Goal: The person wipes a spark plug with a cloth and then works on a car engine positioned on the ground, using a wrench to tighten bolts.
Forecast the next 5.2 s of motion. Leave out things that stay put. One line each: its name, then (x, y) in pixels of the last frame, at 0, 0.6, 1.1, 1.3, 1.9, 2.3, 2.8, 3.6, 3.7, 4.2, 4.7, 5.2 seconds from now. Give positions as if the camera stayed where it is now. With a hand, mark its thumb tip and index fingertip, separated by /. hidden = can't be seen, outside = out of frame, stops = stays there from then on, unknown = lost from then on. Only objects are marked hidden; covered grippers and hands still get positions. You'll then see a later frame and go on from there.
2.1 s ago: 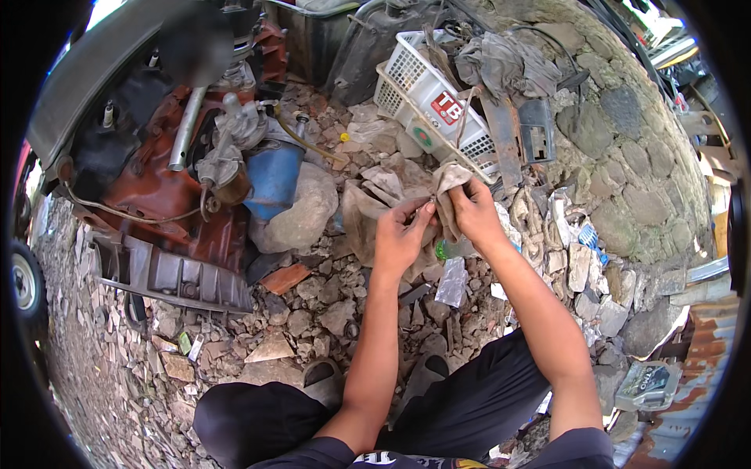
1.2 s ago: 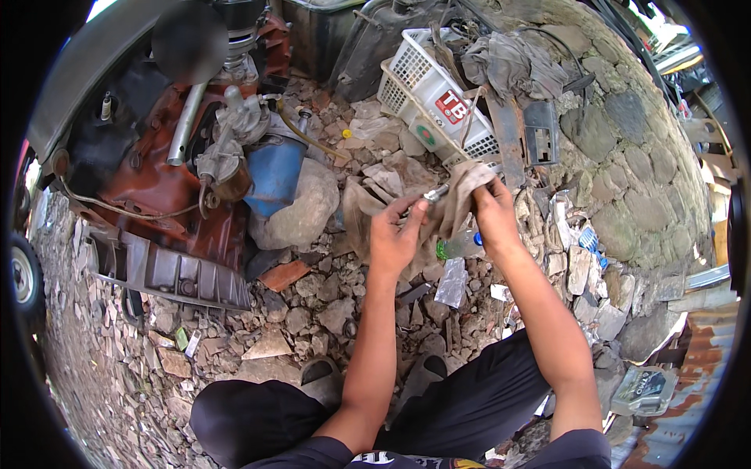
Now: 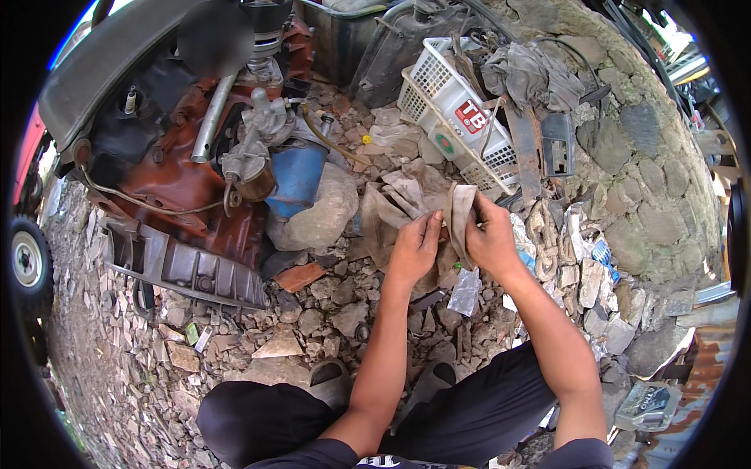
dirty beige cloth: (452, 220) (445, 227) (462, 220) (456, 231) (447, 239) (448, 232) (441, 221) (448, 220) (450, 220) (444, 221) (452, 214) (451, 221)
spark plug: hidden hidden (462, 199) (449, 208) hidden hidden hidden hidden hidden hidden hidden (440, 232)
left hand: (439, 212)/(443, 221) (434, 211)/(436, 231) (450, 223)/(449, 217) (437, 216)/(439, 213) (427, 219)/(433, 213) (423, 220)/(424, 218) (422, 232)/(433, 230) (435, 237)/(413, 225) (436, 236)/(414, 224) (432, 238)/(425, 221) (443, 227)/(441, 208) (443, 233)/(446, 216)
right hand: (463, 211)/(458, 197) (452, 218)/(452, 192) (486, 197)/(479, 184) (477, 208)/(470, 191) (471, 244)/(456, 226) (478, 217)/(467, 200) (462, 221)/(457, 205) (481, 212)/(476, 195) (480, 214)/(474, 194) (467, 218)/(462, 201) (470, 210)/(464, 190) (464, 205)/(460, 192)

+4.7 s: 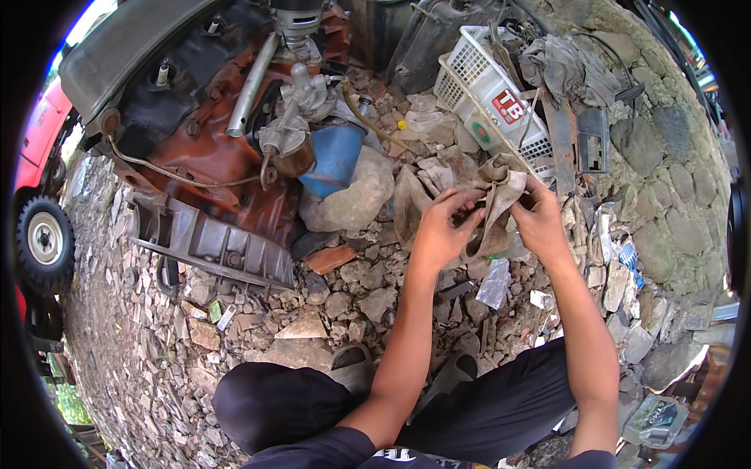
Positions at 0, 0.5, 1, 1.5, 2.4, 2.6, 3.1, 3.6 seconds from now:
dirty beige cloth: (490, 202) (490, 209) (492, 205) (492, 206) (495, 208) (480, 213) (499, 206) (484, 211)
spark plug: hidden (478, 219) (472, 199) (473, 196) (476, 190) (478, 191) (485, 194) hidden
left hand: (481, 215)/(480, 195) (480, 221)/(484, 204) (467, 203)/(465, 215) (483, 207)/(479, 222) (466, 196)/(465, 217) (472, 209)/(477, 214) (475, 202)/(476, 217) (475, 215)/(481, 216)
right hand: (509, 199)/(503, 178) (504, 194)/(499, 180) (508, 183)/(503, 168) (490, 192)/(488, 185) (511, 191)/(507, 179) (495, 207)/(492, 175) (527, 182)/(518, 169) (491, 193)/(487, 185)

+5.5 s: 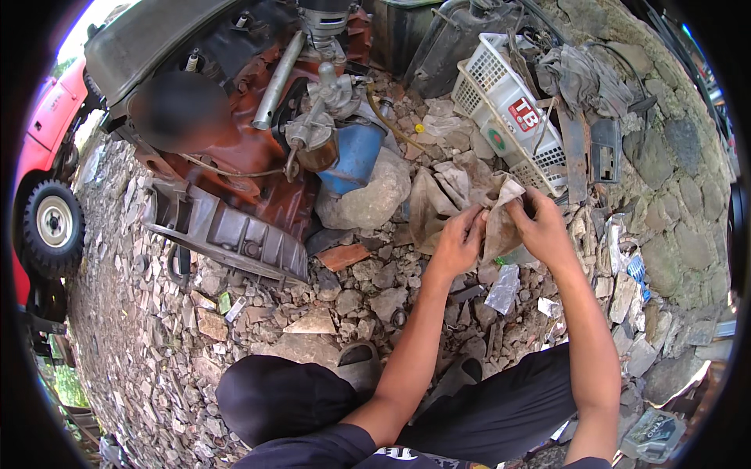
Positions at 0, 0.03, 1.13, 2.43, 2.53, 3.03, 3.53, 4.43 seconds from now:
dirty beige cloth: (493, 217) (494, 218) (491, 222) (487, 222) (484, 221) (495, 227) (483, 235) (493, 241)

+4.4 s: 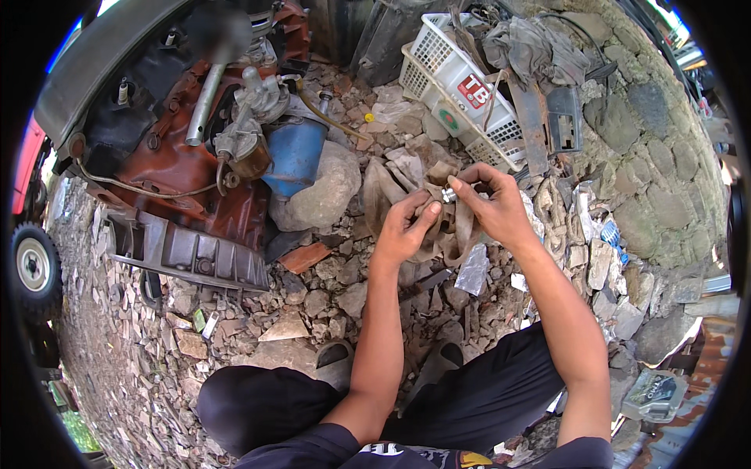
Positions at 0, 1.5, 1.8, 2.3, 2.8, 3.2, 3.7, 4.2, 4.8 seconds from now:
dirty beige cloth: (448, 225) (451, 189) (447, 200) (442, 209) (425, 213) (439, 209) (453, 192) (455, 204) (442, 207)
spark plug: (447, 196) (434, 180) (437, 189) (438, 196) (437, 193) (437, 191) (439, 185) (450, 193) (433, 187)
left hand: (437, 205)/(435, 201) (420, 192)/(416, 204) (422, 195)/(420, 199) (430, 204)/(419, 193) (408, 192)/(426, 189) (432, 192)/(433, 193) (431, 193)/(424, 188) (441, 202)/(433, 190) (426, 192)/(416, 187)
right hand: (453, 186)/(458, 188) (482, 162)/(475, 158) (469, 176)/(463, 154) (450, 182)/(449, 176) (440, 196)/(436, 178) (453, 180)/(451, 168) (468, 176)/(461, 158) (464, 168)/(456, 172) (455, 185)/(450, 164)

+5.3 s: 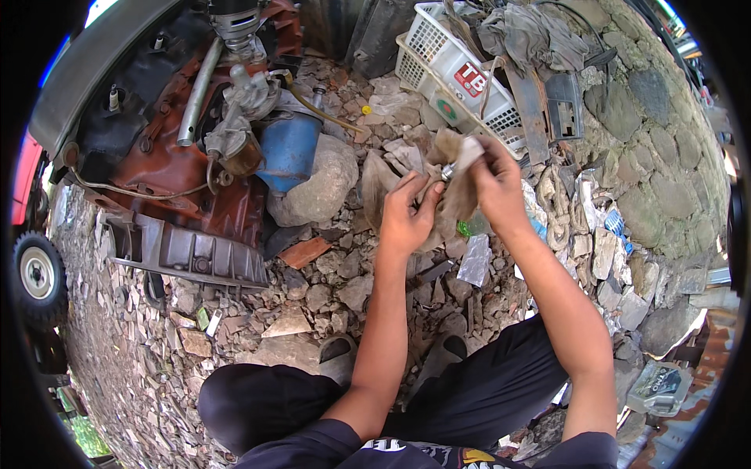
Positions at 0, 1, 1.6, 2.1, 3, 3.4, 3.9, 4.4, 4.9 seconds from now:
dirty beige cloth: (453, 191) (455, 182) (446, 200) (445, 201) (441, 194) (442, 208) (440, 201) (446, 186) (436, 202)
spark plug: (447, 172) (451, 167) (442, 181) hidden hidden (429, 180) (430, 166) (409, 164) (424, 174)
left hand: (437, 186)/(428, 182) (440, 185)/(430, 183) (437, 197)/(425, 186) (435, 189)/(431, 192) (428, 178)/(424, 177) (399, 167)/(414, 170) (394, 168)/(391, 159) (396, 169)/(399, 162) (414, 173)/(417, 167)
right hand: (474, 154)/(469, 142) (478, 146)/(473, 138) (460, 181)/(457, 153) (452, 172)/(452, 167) (448, 159)/(449, 161) (450, 178)/(445, 165) (457, 169)/(452, 155) (480, 145)/(471, 140) (448, 170)/(444, 157)

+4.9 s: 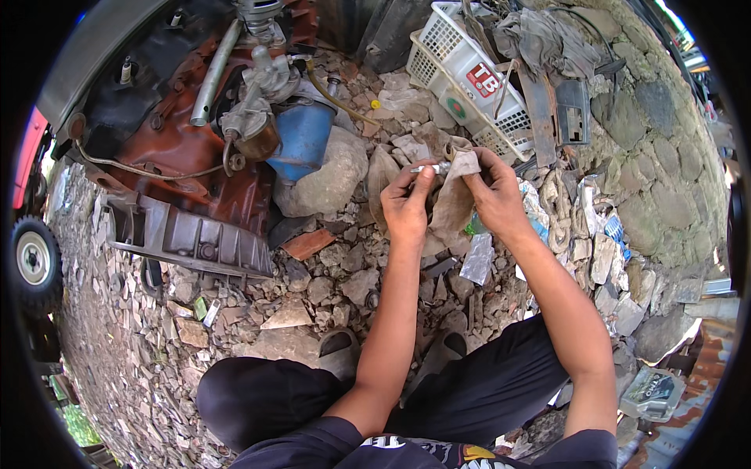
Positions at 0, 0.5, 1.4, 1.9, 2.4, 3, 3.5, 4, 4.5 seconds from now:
dirty beige cloth: (449, 197) (458, 187) (413, 172) stops
spark plug: (437, 169) (400, 156) (442, 166) (448, 177) (363, 201) (192, 270) (141, 296) hidden hidden
metal tube socket wrench: (215, 73) (215, 73) (215, 73) (215, 73) (215, 73) (230, 68) (230, 52) hidden hidden
left hand: (427, 167)/(429, 162) (391, 165)/(388, 153) (422, 164)/(428, 154) (446, 177)/(446, 162) (349, 203)/(358, 188) (169, 259)/(197, 245) (109, 292)/(146, 265) unknown
right hand: (461, 166)/(457, 153) (479, 162)/(479, 144) (448, 181)/(451, 166) (453, 160)/(464, 183) (409, 144)/(401, 158) (216, 103)/(246, 87) (220, 86)/(241, 123) unknown

